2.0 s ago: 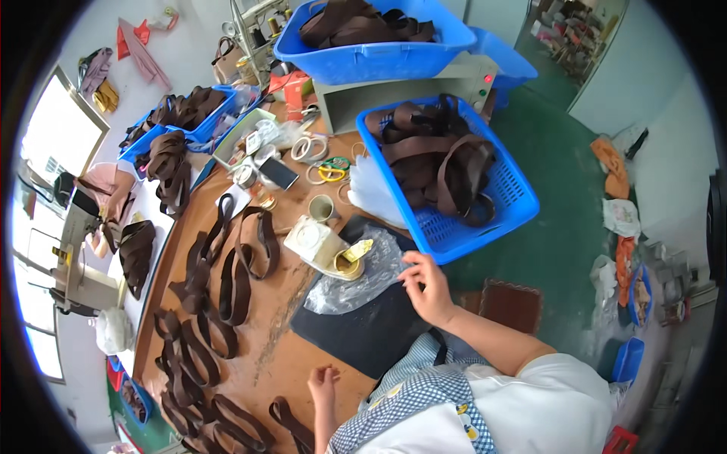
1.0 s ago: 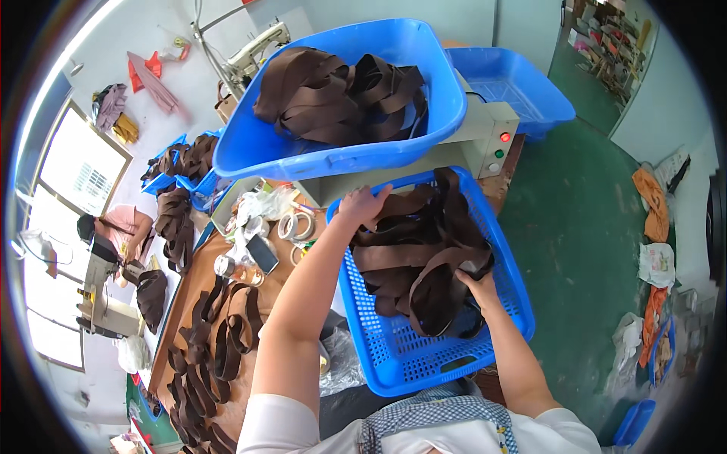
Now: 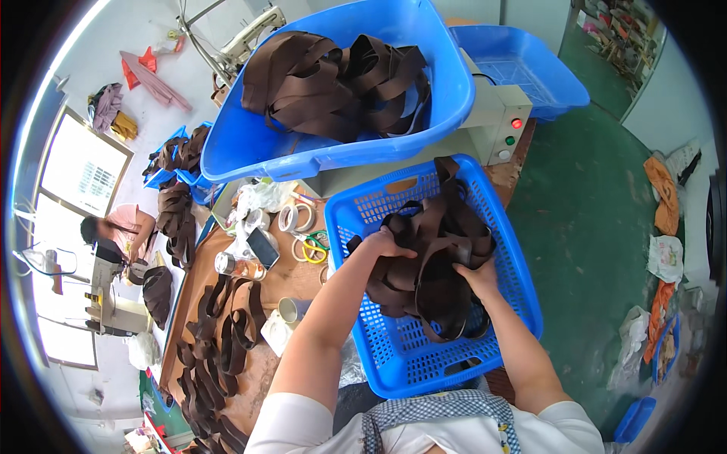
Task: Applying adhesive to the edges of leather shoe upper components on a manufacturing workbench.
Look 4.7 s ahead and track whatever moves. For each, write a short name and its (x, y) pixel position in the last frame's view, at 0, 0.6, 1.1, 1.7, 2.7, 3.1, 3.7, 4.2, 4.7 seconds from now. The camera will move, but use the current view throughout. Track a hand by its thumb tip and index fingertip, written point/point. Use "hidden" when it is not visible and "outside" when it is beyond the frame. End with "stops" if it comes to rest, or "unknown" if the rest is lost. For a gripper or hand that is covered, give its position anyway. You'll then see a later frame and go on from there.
bundle of brown leather loops: (432, 267) (427, 267) (399, 280) (357, 354) (287, 422) (283, 423) (270, 431) stops
brown leather loop: hidden hidden hidden hidden hidden (284, 412) (259, 418) stops
left hand: (417, 258)/(382, 230) (399, 252)/(376, 242) (354, 274)/(349, 267) (331, 348)/(332, 323) (290, 423)/(295, 421) (308, 429)/(297, 423) (280, 430)/(276, 428) (274, 432)/(270, 423) (275, 429)/(271, 420)
right hand: (456, 266)/(479, 246) (453, 271)/(486, 247) (463, 271)/(474, 253) (407, 277)/(388, 268) (302, 409)/(303, 391) (300, 425)/(294, 410) (260, 414)/(252, 404) (289, 405)/(289, 398) (329, 342)/(328, 337)

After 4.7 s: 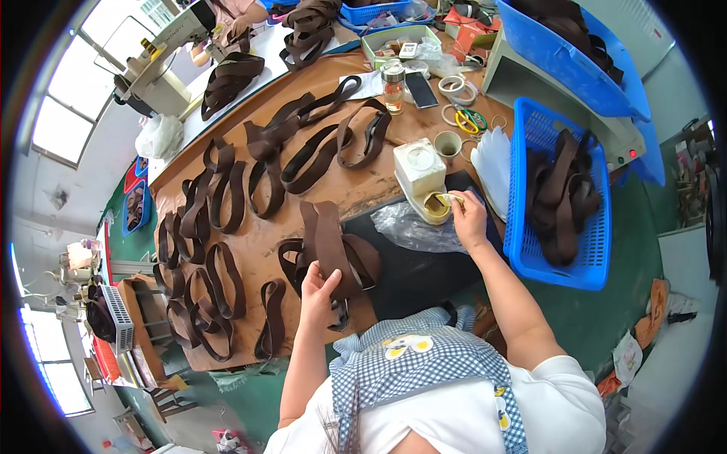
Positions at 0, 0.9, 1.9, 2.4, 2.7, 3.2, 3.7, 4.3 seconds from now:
yellow glue brush: (448, 200) (383, 213) (453, 242) (445, 203) (455, 206) (425, 181) (411, 258) (399, 243)
brown leather loop: (331, 247) (322, 219) (355, 237) (342, 233) (353, 228) (343, 211) (342, 229) (327, 230)
left hand: (339, 272)/(333, 260) (350, 274)/(329, 243) (353, 246)/(342, 211) (357, 254)/(347, 216) (333, 230)/(339, 210) (354, 232)/(351, 209) (329, 224)/(329, 200) (328, 235)/(327, 210)
right hand: (453, 201)/(452, 196) (399, 201)/(390, 192) (461, 240)/(457, 232) (453, 202)/(452, 197) (473, 194)/(466, 194) (441, 163)/(429, 160) (427, 248)/(419, 236) (427, 223)/(417, 213)

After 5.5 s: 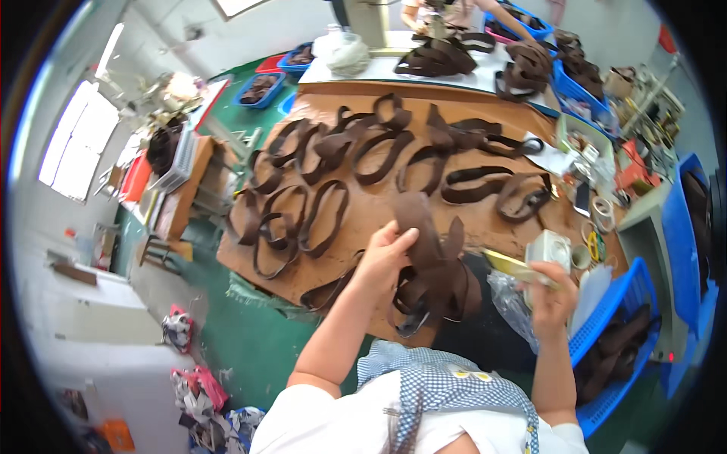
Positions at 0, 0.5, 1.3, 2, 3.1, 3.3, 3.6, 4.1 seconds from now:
yellow glue brush: (513, 268) (457, 216) (511, 268) (549, 299) (544, 277) (540, 267) (521, 285) (540, 313)
brown leather loop: (420, 241) (389, 234) (277, 182) hidden hidden hidden hidden hidden
brown leather loop: (452, 252) (452, 252) (452, 252) (431, 257) (485, 240) (490, 236) (483, 244) (494, 261)
left hand: (414, 230)/(422, 221) (378, 222)/(385, 209) (285, 197)/(287, 192) (408, 302)/(403, 269) (470, 273)/(472, 249) (470, 275)/(474, 251) (473, 269)/(475, 244) (478, 271)/(483, 240)
right hand: (531, 278)/(528, 267) (477, 227)/(471, 215) (522, 274)/(521, 264) (555, 301)/(556, 296) (558, 279)/(554, 270) (552, 269)/(549, 261) (533, 287)/(530, 280) (549, 319)/(549, 310)

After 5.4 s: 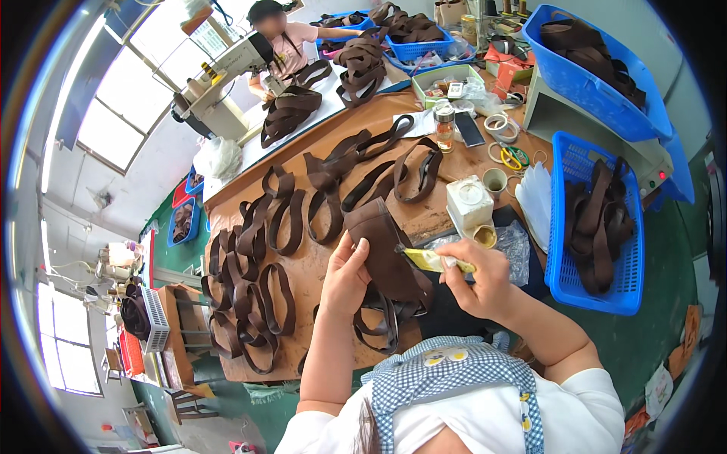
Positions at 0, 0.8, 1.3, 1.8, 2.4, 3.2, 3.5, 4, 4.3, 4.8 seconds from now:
yellow glue brush: (436, 261) (428, 245) (397, 253) (394, 271) (409, 273) (456, 230) (470, 237) (504, 246) (490, 234) (496, 250)
brown leather loop: (386, 252) (358, 258) (350, 265) (366, 276) (365, 268) (247, 201) (275, 208) stops
brown leather loop: hidden hidden hidden hidden hidden hidden hidden (380, 312) (370, 309) (338, 285)
left hand: (365, 241)/(368, 220) (369, 262)/(356, 224) (357, 256)/(343, 229) (356, 248)/(350, 227) (347, 237)/(351, 224) (256, 219)/(249, 216) (282, 228)/(285, 226) (375, 319)/(373, 312) (398, 333)/(379, 317) (348, 306)/(330, 281)
right hand: (450, 261)/(443, 252) (445, 242)/(436, 233) (415, 257)/(401, 246) (426, 284)/(409, 281) (448, 273)/(431, 273) (467, 227)/(460, 222) (482, 234)/(476, 228) (510, 242)/(507, 238) (496, 230)/(495, 226) (504, 238)/(501, 239)

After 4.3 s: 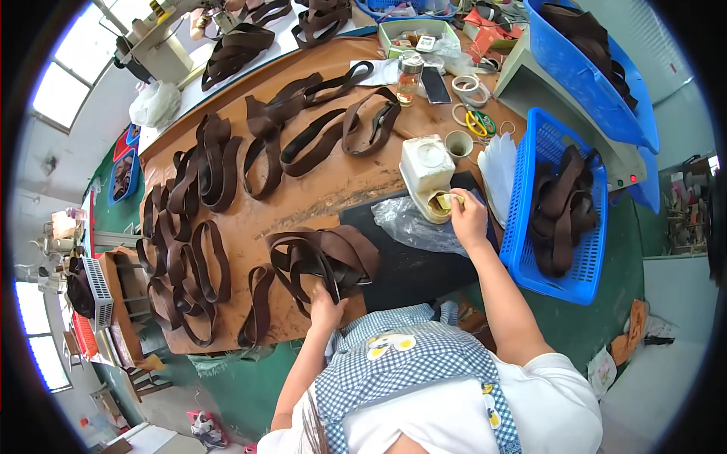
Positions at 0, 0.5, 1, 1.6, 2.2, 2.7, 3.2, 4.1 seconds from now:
yellow glue brush: (448, 201) (453, 220) (394, 194) (375, 231) (428, 246) (409, 201) (385, 219) (395, 218)
brown leather loop: (311, 272) (274, 255) (303, 194) (311, 210) (318, 210) (327, 221) (322, 217) (319, 220)
left hand: (342, 299)/(321, 281) (286, 279)/(266, 249) (329, 249)/(318, 223) (331, 248)/(316, 213) (316, 232)/(318, 205) (322, 231)/(315, 195) (323, 228)/(317, 196) (318, 224)/(312, 194)
right hand: (455, 197)/(454, 193) (463, 208)/(459, 208) (416, 188)/(405, 179) (390, 229)/(383, 219) (446, 249)/(439, 238) (432, 198)/(422, 187) (399, 217)/(392, 205) (414, 214)/(404, 203)

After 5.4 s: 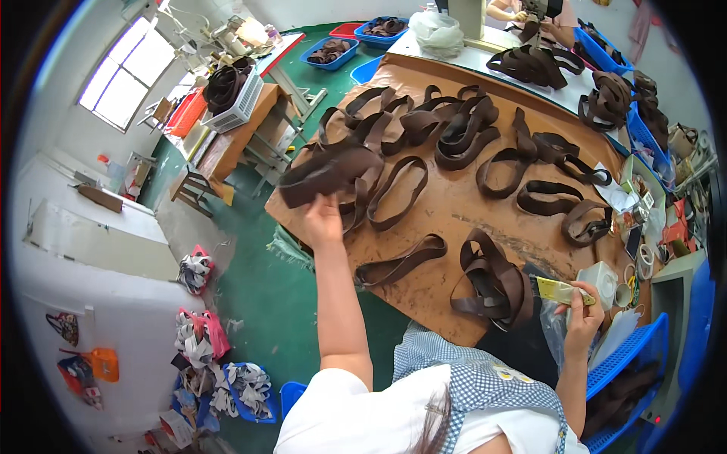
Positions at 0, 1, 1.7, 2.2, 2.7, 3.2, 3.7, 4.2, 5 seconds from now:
bundle of brown leather loops: (494, 284) (494, 284) (494, 284) (507, 309) (531, 321) (546, 323) stops
yellow glue brush: (562, 292) (585, 336) (585, 341) (586, 328) (587, 331) (589, 323) (589, 332) (588, 324) (586, 337)
brown leather loop: hidden (485, 262) (479, 273) (490, 292) (505, 290) (493, 291) (499, 300) (498, 278) (513, 280)
left hand: (317, 195)/(309, 186) (479, 279)/(483, 275) (464, 315)/(473, 293) (464, 303)/(467, 299) (497, 276)/(492, 279) (516, 242)/(510, 238) (479, 316)/(466, 329) (498, 276)/(496, 273) (518, 268)/(514, 268)
right hand: (577, 292)/(573, 284) (593, 338)/(592, 334) (593, 342)/(592, 338) (594, 326)/(594, 324) (595, 331)/(596, 328) (598, 326)/(597, 323) (597, 334)/(596, 331) (595, 325)/(595, 323) (596, 341)/(594, 338)

